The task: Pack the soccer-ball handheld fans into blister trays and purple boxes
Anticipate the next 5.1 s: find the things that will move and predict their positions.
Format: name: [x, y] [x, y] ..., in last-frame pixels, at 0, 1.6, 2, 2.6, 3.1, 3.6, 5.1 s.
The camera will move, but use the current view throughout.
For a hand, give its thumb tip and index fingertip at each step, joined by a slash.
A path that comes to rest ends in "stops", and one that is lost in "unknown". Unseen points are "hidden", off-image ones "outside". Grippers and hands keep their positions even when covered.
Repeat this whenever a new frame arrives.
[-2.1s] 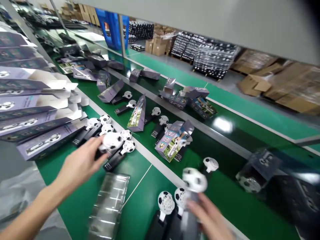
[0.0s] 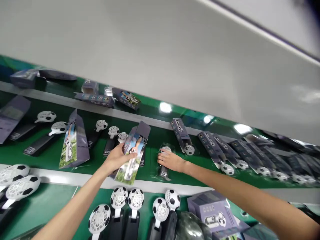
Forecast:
soccer-ball handheld fan: [164, 162] [177, 156] [177, 156] hidden hidden hidden hidden
clear blister tray: [164, 164] [179, 160] [179, 160] hidden hidden hidden hidden
purple fan box: [133, 153] [184, 138] [184, 138] [184, 138] [184, 138] [184, 138] hidden
soccer-ball handheld fan: [97, 146] [97, 146] [97, 146] [97, 146] [170, 154] [167, 157] hidden
clear blister tray: hidden outside outside [165, 153] [172, 158] [169, 158] hidden
purple fan box: [75, 140] [75, 140] [75, 140] [75, 140] [110, 160] [139, 177] hidden
left hand: [134, 152]/[128, 145] outside outside [88, 154]/[76, 148] [110, 141]/[121, 149] [128, 156]/[137, 160] unknown
right hand: [164, 160]/[159, 161] outside outside [181, 152]/[176, 155] [173, 153]/[168, 157] [165, 164]/[160, 157] unknown

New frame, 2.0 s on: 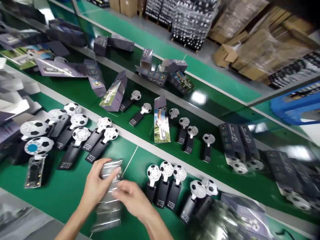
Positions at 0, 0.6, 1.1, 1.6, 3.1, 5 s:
soccer-ball handheld fan: [207, 147] [207, 147] [221, 155] [233, 161] hidden hidden
clear blister tray: [112, 175] [219, 152] [220, 157] [232, 160] hidden hidden
purple fan box: [162, 120] [162, 120] [170, 138] [194, 161] hidden hidden
stack of clear blister trays: [109, 199] hidden hidden [105, 182] stops
left hand: [118, 168]/[112, 161] [163, 132]/[147, 122] [183, 127]/[183, 135] [199, 147]/[197, 150] unknown
right hand: [113, 188]/[113, 187] [242, 158]/[232, 159] [223, 154]/[215, 155] [226, 164]/[221, 155] unknown

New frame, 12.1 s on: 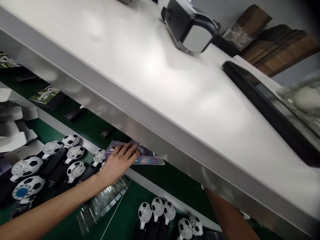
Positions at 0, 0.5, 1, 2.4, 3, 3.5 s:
stack of clear blister trays: [104, 203] [104, 203] [110, 197] hidden [103, 192] [107, 191]
purple fan box: [133, 155] [181, 186] hidden hidden hidden hidden
left hand: [122, 162]/[137, 153] [145, 177]/[164, 174] [121, 185]/[115, 178] unknown

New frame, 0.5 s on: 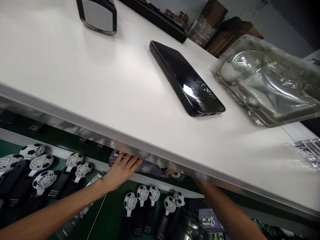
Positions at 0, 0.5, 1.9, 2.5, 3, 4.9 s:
stack of clear blister trays: [80, 210] [90, 197] hidden [86, 196] [90, 193] [84, 221]
purple fan box: outside outside outside outside outside [111, 180]
left hand: [124, 169]/[143, 162] [101, 183]/[95, 178] unknown

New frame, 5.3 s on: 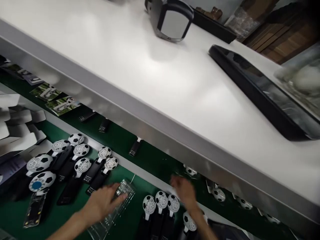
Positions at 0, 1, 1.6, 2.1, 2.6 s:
stack of clear blister trays: [113, 210] [119, 193] [119, 193] [119, 193] hidden
purple fan box: hidden hidden hidden [127, 151] [149, 170]
soccer-ball handheld fan: [135, 147] hidden hidden [164, 203] [173, 205]
clear blister tray: hidden hidden hidden [163, 202] [170, 212]

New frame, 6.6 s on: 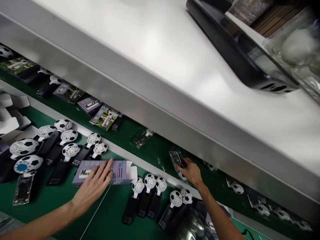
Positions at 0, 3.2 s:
purple fan box: [105, 117] [116, 162]
soccer-ball fan in blister tray: [142, 137] [168, 157]
left hand: [104, 183]/[114, 175] [128, 168]/[129, 157]
right hand: [178, 164]/[177, 160] [170, 164]/[168, 158]

